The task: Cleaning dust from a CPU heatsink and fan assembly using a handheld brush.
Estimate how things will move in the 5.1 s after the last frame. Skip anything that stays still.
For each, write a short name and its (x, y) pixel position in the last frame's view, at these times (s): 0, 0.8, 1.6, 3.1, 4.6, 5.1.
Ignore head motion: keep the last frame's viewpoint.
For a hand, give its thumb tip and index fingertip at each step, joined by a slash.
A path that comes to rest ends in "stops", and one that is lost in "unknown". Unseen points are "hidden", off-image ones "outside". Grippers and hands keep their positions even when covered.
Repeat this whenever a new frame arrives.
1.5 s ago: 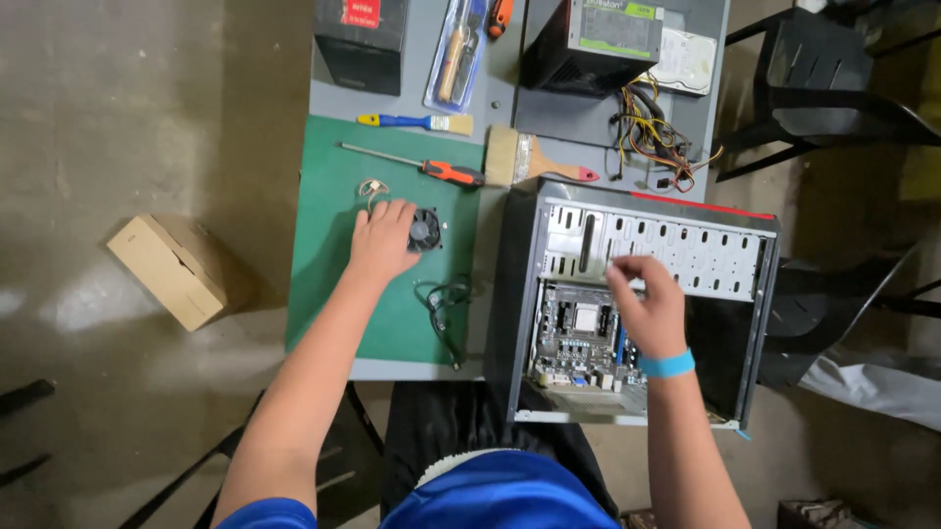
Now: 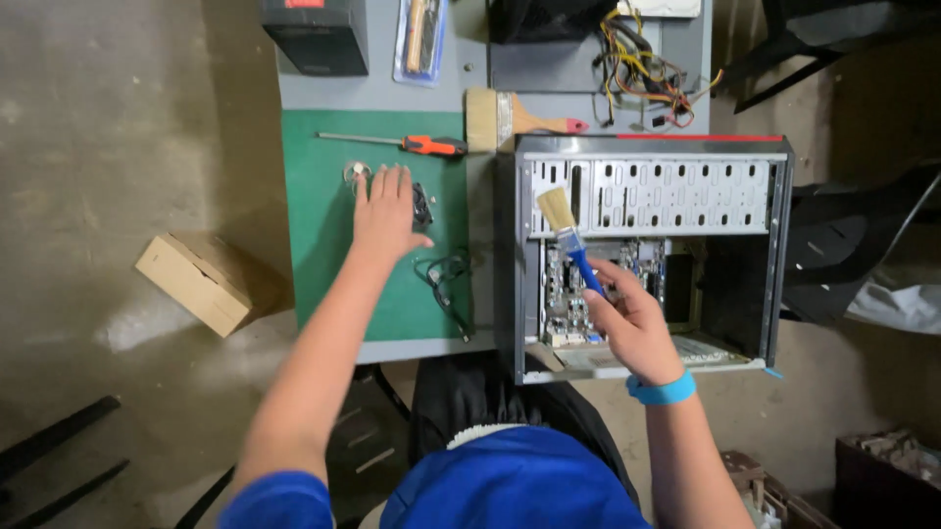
CPU heatsink with black fan: (409, 207) (397, 325) (364, 349) (395, 340) stops
blue and yellow paintbrush: (575, 250) (575, 301) (504, 309) (532, 277) (516, 318) (527, 314)
left hand: (428, 244)/(407, 175) (422, 343)/(367, 301) (381, 361)/(325, 332) (412, 349)/(363, 320) (417, 362)/(369, 325) (411, 366)/(366, 326)
right hand: (592, 295)/(589, 262) (615, 303)/(611, 290) (487, 337)/(478, 323) (524, 294)/(522, 281) (513, 343)/(514, 327) (517, 339)/(508, 326)

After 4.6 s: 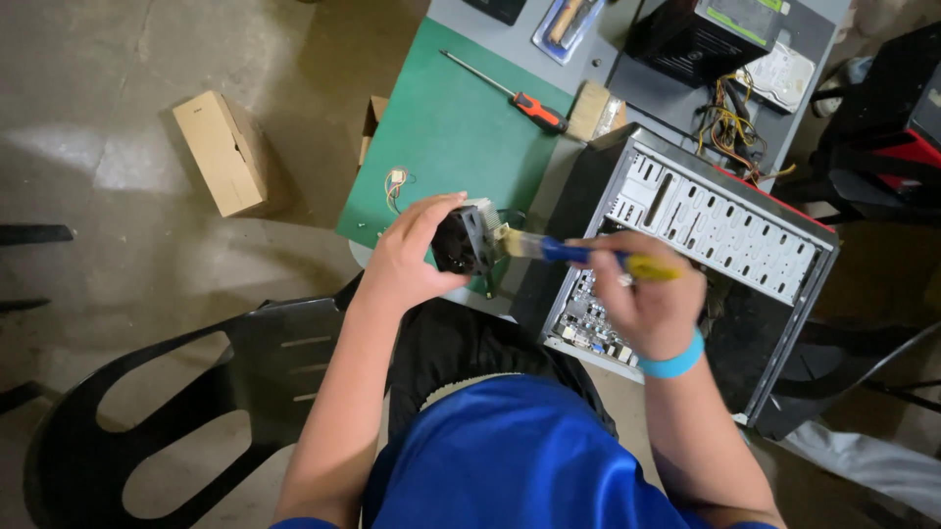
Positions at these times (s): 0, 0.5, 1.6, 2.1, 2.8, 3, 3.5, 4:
blue and yellow paintbrush: (585, 256) (597, 256) (543, 297) (549, 290) (573, 273) (578, 272) (606, 284) (626, 275)
left hand: (472, 266)/(462, 203) (461, 269)/(453, 205) (455, 263)/(451, 208) (466, 263)/(451, 206) (473, 271)/(458, 217) (473, 270)/(451, 217) (475, 268)/(455, 216) (475, 271)/(448, 220)
right hand: (604, 258)/(608, 244) (616, 250)/(613, 236) (565, 285)/(555, 280) (576, 287)/(566, 272) (586, 267)/(580, 259) (614, 259)/(603, 257) (657, 280)/(647, 275) (683, 261)/(673, 259)

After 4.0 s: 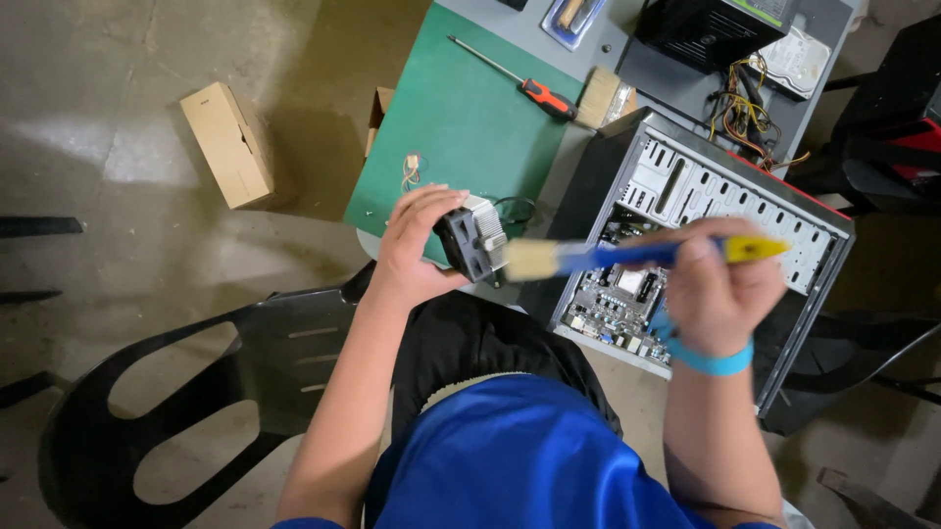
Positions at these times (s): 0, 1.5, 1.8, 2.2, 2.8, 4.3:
CPU heatsink with black fan: (470, 238) (484, 234) (482, 231) (489, 225) stops
blue and yellow paintbrush: (640, 256) (620, 244) (634, 232) (603, 247) (631, 254) (627, 254)
left hand: (485, 255)/(458, 202) (504, 257)/(479, 199) (500, 256)/(473, 194) (507, 252)/(483, 191) (492, 237)/(474, 183) (506, 238)/(484, 187)
right hand: (699, 240)/(689, 239) (642, 230)/(629, 231) (672, 210)/(665, 207) (628, 237)/(631, 226) (657, 242)/(655, 233) (656, 249)/(649, 239)

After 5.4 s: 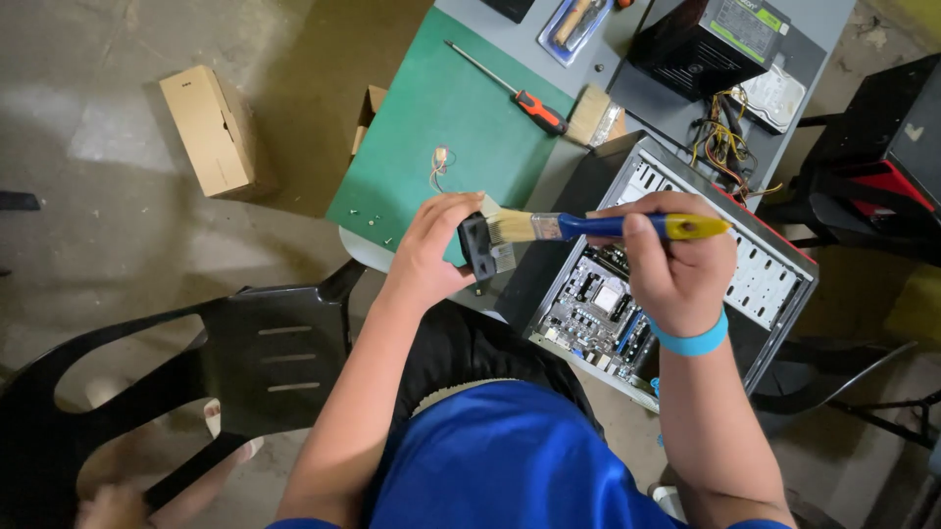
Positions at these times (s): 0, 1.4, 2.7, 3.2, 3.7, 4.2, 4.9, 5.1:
blue and yellow paintbrush: (606, 226) (592, 227) (632, 223) (584, 249) (594, 254) (633, 221) (583, 239) (524, 269)
left hand: (495, 252)/(484, 203) (491, 261)/(481, 205) (496, 262)/(479, 213) (492, 252)/(482, 210) (486, 264)/(479, 213) (480, 261)/(475, 219) (484, 261)/(478, 204) (473, 271)/(468, 214)
right hand: (634, 213)/(632, 212) (626, 218)/(622, 215) (673, 204)/(667, 199) (624, 231)/(613, 230) (619, 245)/(609, 239) (684, 202)/(670, 205) (608, 229)/(605, 225) (544, 247)/(537, 238)

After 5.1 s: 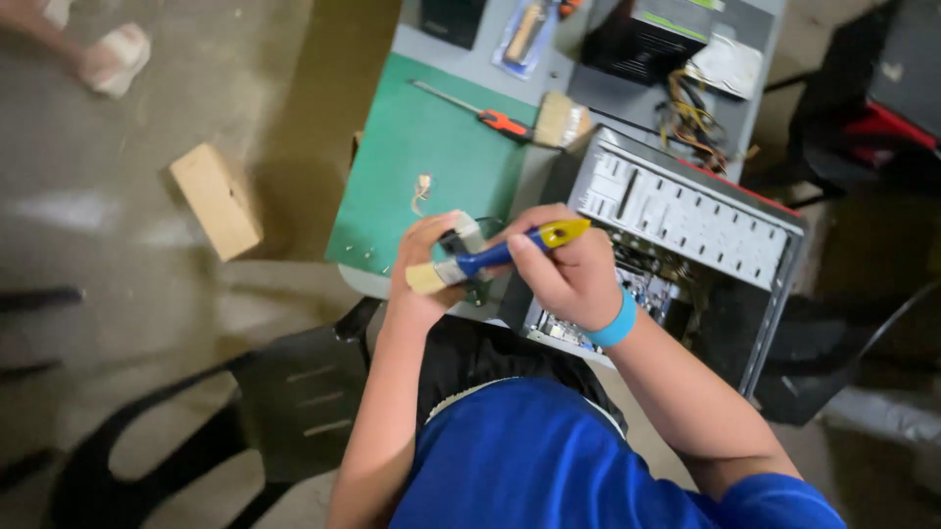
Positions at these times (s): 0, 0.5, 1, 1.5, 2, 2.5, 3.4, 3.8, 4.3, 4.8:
CPU heatsink with black fan: (462, 247) (453, 248) (475, 255) (480, 261) (478, 261) (472, 259) (461, 260) (463, 256) (466, 253) (472, 254)
blue and yellow paintbrush: (497, 256) (531, 233) (550, 237) (569, 236) (570, 232) (605, 225) (581, 219) (588, 227) (590, 222) (608, 216)
left hand: (469, 276)/(455, 222) (462, 262)/(444, 212) (477, 271)/(467, 220) (475, 277)/(470, 224) (484, 270)/(470, 222) (485, 271)/(463, 222) (491, 279)/(455, 228) (489, 276)/(457, 224) (492, 275)/(458, 219) (500, 280)/(467, 216)
right hand: (512, 234)/(506, 228) (551, 225)/(544, 216) (555, 233)/(561, 220) (582, 227)/(585, 220) (588, 218)/(587, 215) (629, 206)/(629, 207) (622, 190)/(617, 190) (624, 203)/(621, 204) (627, 196)/(619, 196) (651, 186)/(640, 190)

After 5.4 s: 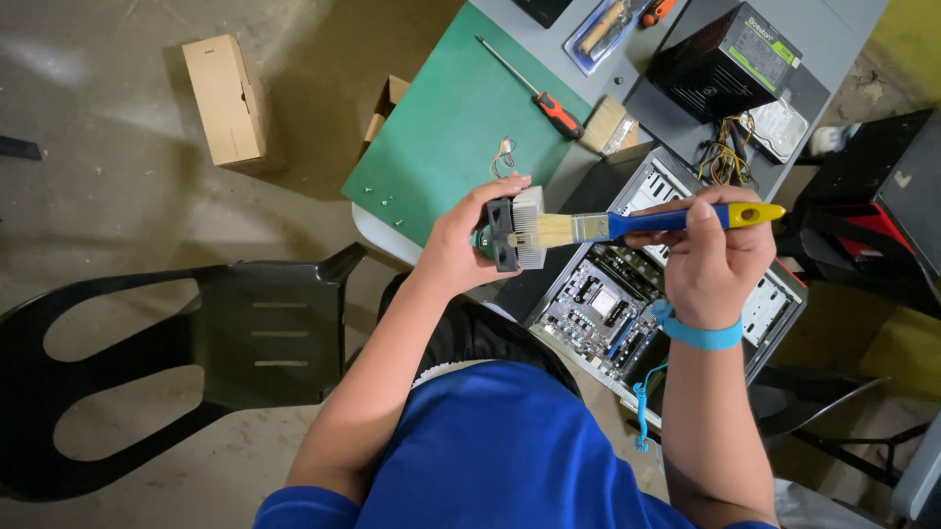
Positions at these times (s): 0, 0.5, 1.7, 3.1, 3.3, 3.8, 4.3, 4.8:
CPU heatsink with black fan: (513, 231) (515, 226) (482, 214) (474, 211) (475, 211) (475, 215) (475, 220) (483, 226)
blue and yellow paintbrush: (656, 222) (654, 228) (572, 187) (615, 188) (601, 199) (602, 195) (599, 202) (594, 207)
left hand: (534, 266)/(518, 190) (530, 260)/(522, 185) (501, 247)/(479, 183) (495, 245)/(468, 180) (499, 242)/(472, 177) (498, 246)/(473, 180) (499, 251)/(473, 184) (506, 258)/(480, 192)
right hand: (702, 205)/(689, 207) (681, 215)/(668, 232) (601, 168)/(594, 166) (670, 164)/(666, 165) (645, 179)/(640, 179) (649, 171)/(642, 170) (645, 179)/(639, 179) (641, 184)/(637, 184)

